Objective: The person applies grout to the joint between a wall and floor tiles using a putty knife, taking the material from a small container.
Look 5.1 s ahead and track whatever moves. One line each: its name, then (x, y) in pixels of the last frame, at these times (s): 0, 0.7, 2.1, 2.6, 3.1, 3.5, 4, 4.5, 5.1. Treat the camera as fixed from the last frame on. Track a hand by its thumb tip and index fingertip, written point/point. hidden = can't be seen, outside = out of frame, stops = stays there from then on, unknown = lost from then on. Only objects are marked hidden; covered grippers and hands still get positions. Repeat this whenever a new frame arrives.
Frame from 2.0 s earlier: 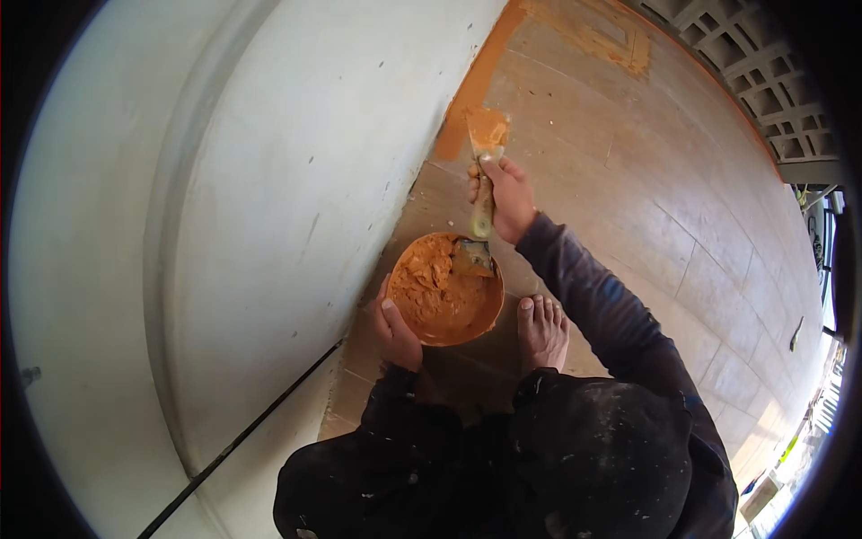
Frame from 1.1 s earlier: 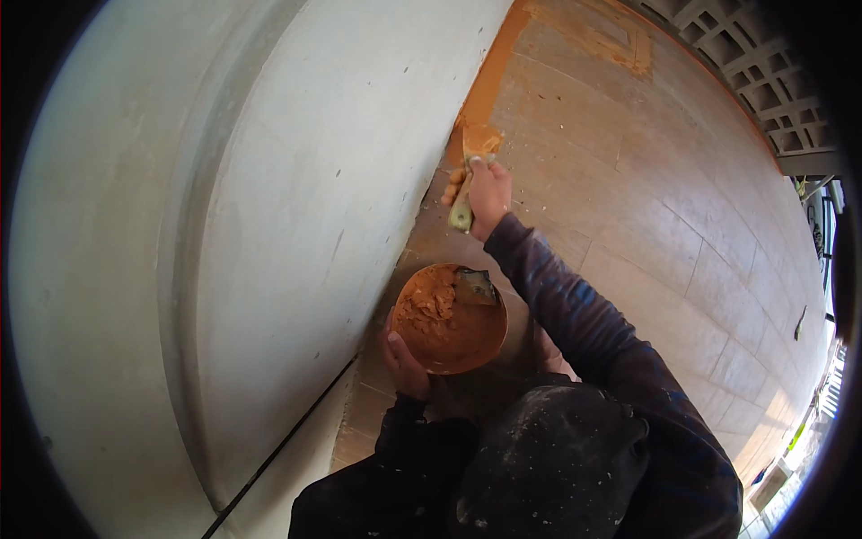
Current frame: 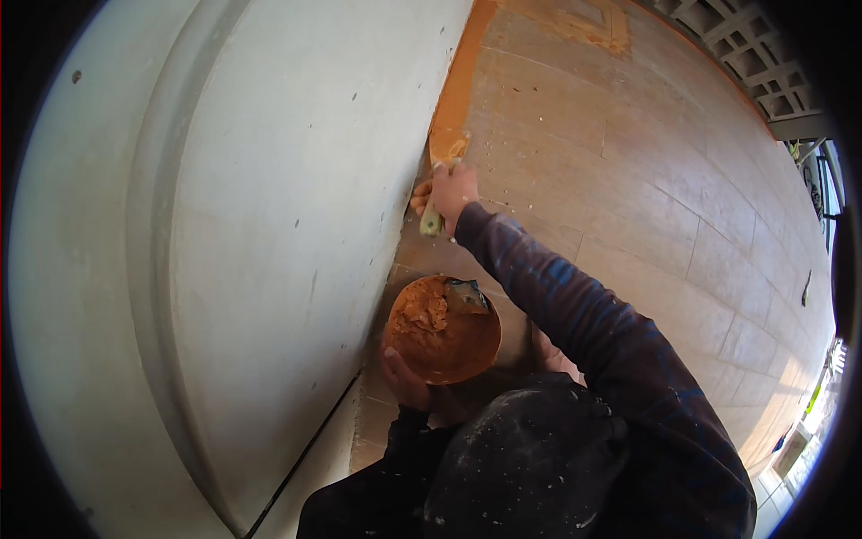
putty knife with pale green handle: (442, 177) (439, 144) (449, 184) (454, 107) (448, 209) (459, 93) (480, 89) (449, 160) (509, 312)
right hand: (441, 160)/(432, 168) (428, 135)/(415, 134) (452, 167)/(446, 176) (464, 98)/(457, 103) (452, 186)/(440, 202) (468, 78)/(454, 95) (480, 70)/(473, 84) (455, 144)/(448, 162) (510, 301)/(519, 322)

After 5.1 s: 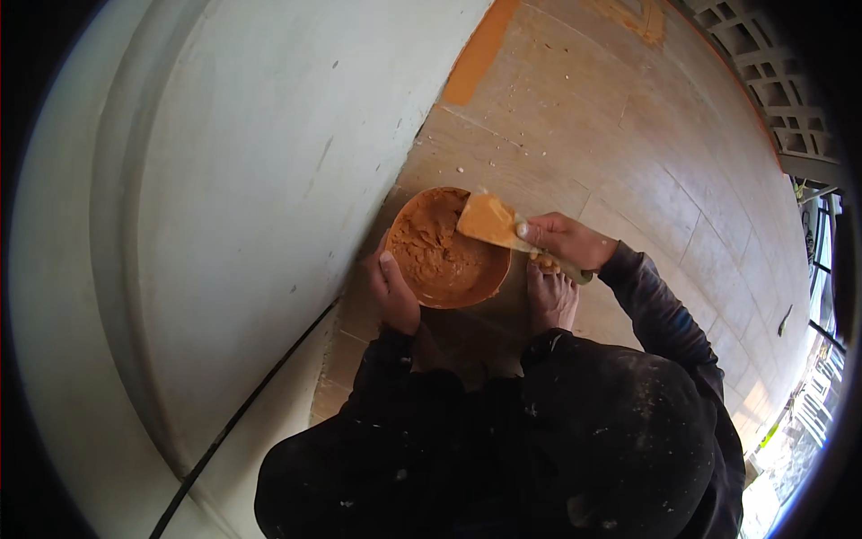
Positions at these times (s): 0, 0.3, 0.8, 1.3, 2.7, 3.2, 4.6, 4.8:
small round container of orange grout: (447, 249) (453, 239) (448, 222) (457, 218) (444, 246) stops
putty knife with pale green handle: (519, 236) (542, 276) (591, 271) (554, 264) (481, 77) (486, 68) (538, 68) (516, 78)
left hand: (384, 256)/(390, 236) (386, 246)/(400, 238) (380, 234)/(392, 217) (393, 233)/(395, 204) (376, 261)/(383, 241) (377, 261)/(383, 243) (384, 256)/(390, 236) (386, 251)/(393, 232)
right hand: (522, 224)/(527, 249) (540, 273)/(549, 279) (585, 269)/(588, 295) (560, 264)/(564, 284) (501, 86)/(471, 73) (505, 71)/(474, 63) (539, 74)/(530, 59) (520, 65)/(515, 69)

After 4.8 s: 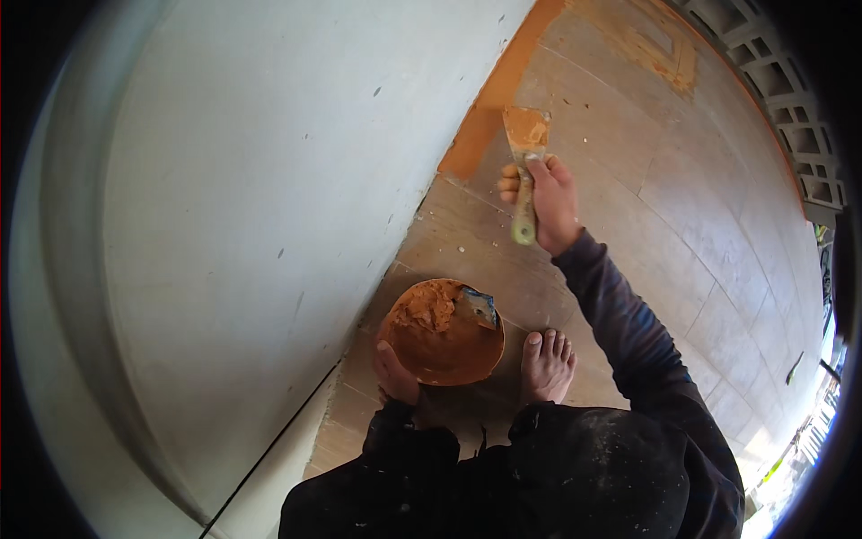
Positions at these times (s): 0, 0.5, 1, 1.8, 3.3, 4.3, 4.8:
small round container of orange grout: (442, 331) (447, 327) (453, 326) (452, 297) (452, 313) (458, 317) (450, 328)
putty knife with pale green handle: (525, 170) (476, 155) (484, 244) (609, 326) (488, 165) (490, 130) (461, 224)
left hand: (383, 341)/(394, 317) (385, 339)/(395, 314) (388, 337)/(395, 314) (383, 297)/(397, 275) (387, 329)/(393, 306) stops
right hand: (531, 156)/(526, 158) (480, 142)/(480, 144) (485, 228)/(477, 237) (603, 316)/(622, 318) (491, 158)/(489, 160) (500, 115)/(493, 116) (470, 200)/(459, 204)

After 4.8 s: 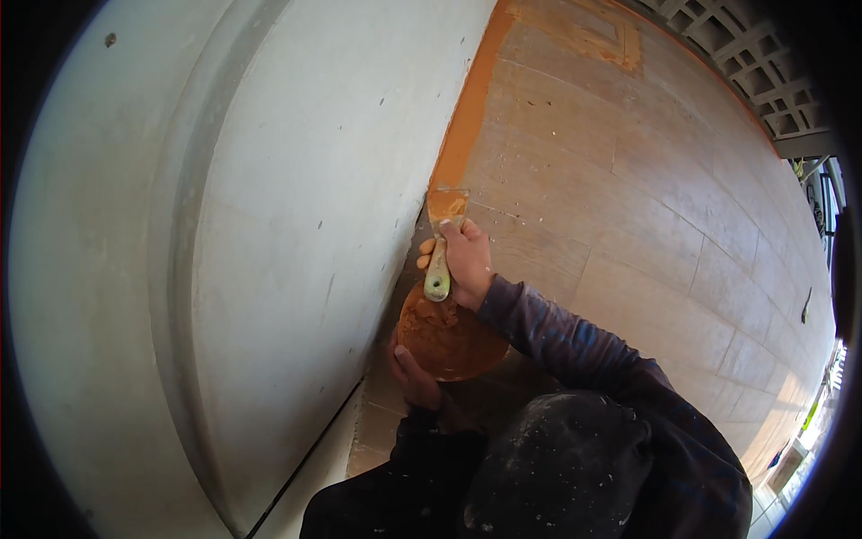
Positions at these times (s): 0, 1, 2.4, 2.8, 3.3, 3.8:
putty knife with pale green handle: (443, 239) (486, 125) (456, 177) (500, 71) (470, 162) (480, 196)
left hand: (397, 347)/(399, 325) (395, 351)/(399, 329) (386, 367)/(394, 347) (391, 365)/(398, 346) (388, 364)/(393, 345) (386, 363)/(389, 346)
right hand: (447, 216)/(439, 221) (483, 114)/(472, 122) (458, 159)/(451, 172) (500, 61)/(495, 65) (465, 151)/(461, 158) (481, 177)/(467, 189)

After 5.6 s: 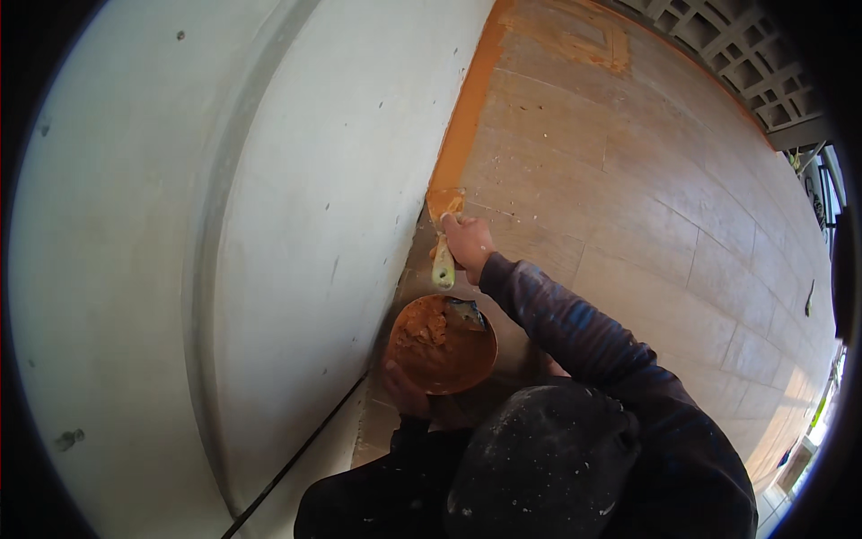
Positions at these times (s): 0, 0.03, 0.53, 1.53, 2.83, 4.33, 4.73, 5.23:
small round container of orange grout: (442, 344) (440, 343) (441, 346) hidden (442, 344) (456, 311) stops
putty knife with pale green handle: (444, 233) (443, 237) (442, 193) (456, 240) (464, 206) (513, 350) (526, 385) (551, 345)
right hand: (445, 210)/(438, 229) (448, 212)/(441, 231) (447, 175)/(444, 204) (456, 217)/(449, 235) (462, 202)/(486, 222) (539, 367)/(503, 341) (561, 394)/(521, 379) (568, 364)/(551, 345)

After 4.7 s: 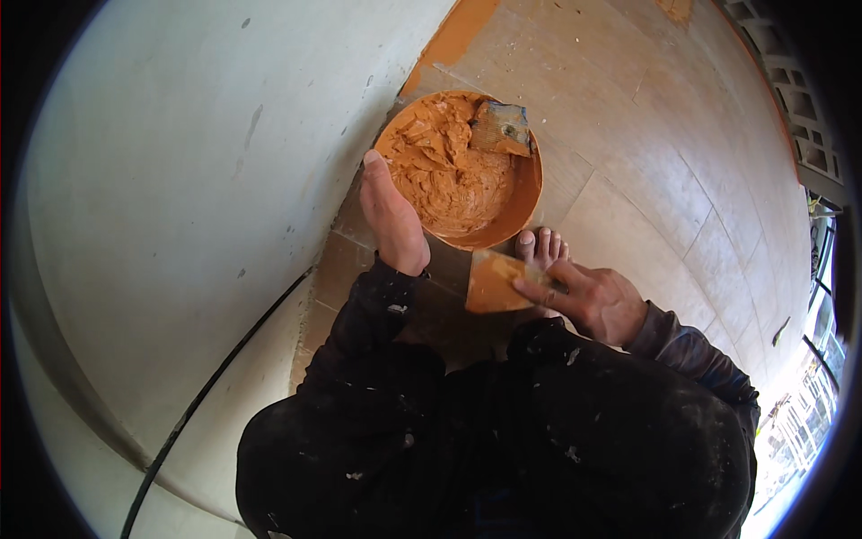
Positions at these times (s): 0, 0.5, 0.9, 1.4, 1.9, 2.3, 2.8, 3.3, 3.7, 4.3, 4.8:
small round container of orange grout: (458, 170) (470, 159) (475, 167) (469, 173) (428, 249) (426, 252) (428, 253) (419, 275) (409, 289) (407, 292) (411, 299)
putty knife with pale green handle: (528, 287) (576, 234) (534, 195) (531, 208) (480, 84) (465, 97) (478, 118) (449, 110) (422, 150) (405, 141) (422, 168)
left hand: (366, 152)/(405, 135) (377, 161)/(405, 142) (380, 163)/(411, 149) (381, 173)/(412, 162) (350, 253)/(375, 238) (347, 260)/(369, 245) (348, 261)/(374, 243) (342, 283)/(372, 261) (337, 293)/(368, 277) (334, 299)/(366, 286) (338, 296)/(371, 284)
right hand: (569, 309)/(525, 277) (593, 263)/(574, 234) (565, 217)/(549, 195) (551, 225)/(543, 227) (510, 106)/(477, 77) (489, 117)/(466, 89) (485, 141)/(480, 107) (458, 83)/(456, 97) (431, 130)/(434, 146) (417, 121)/(417, 138) (428, 143)/(428, 160)

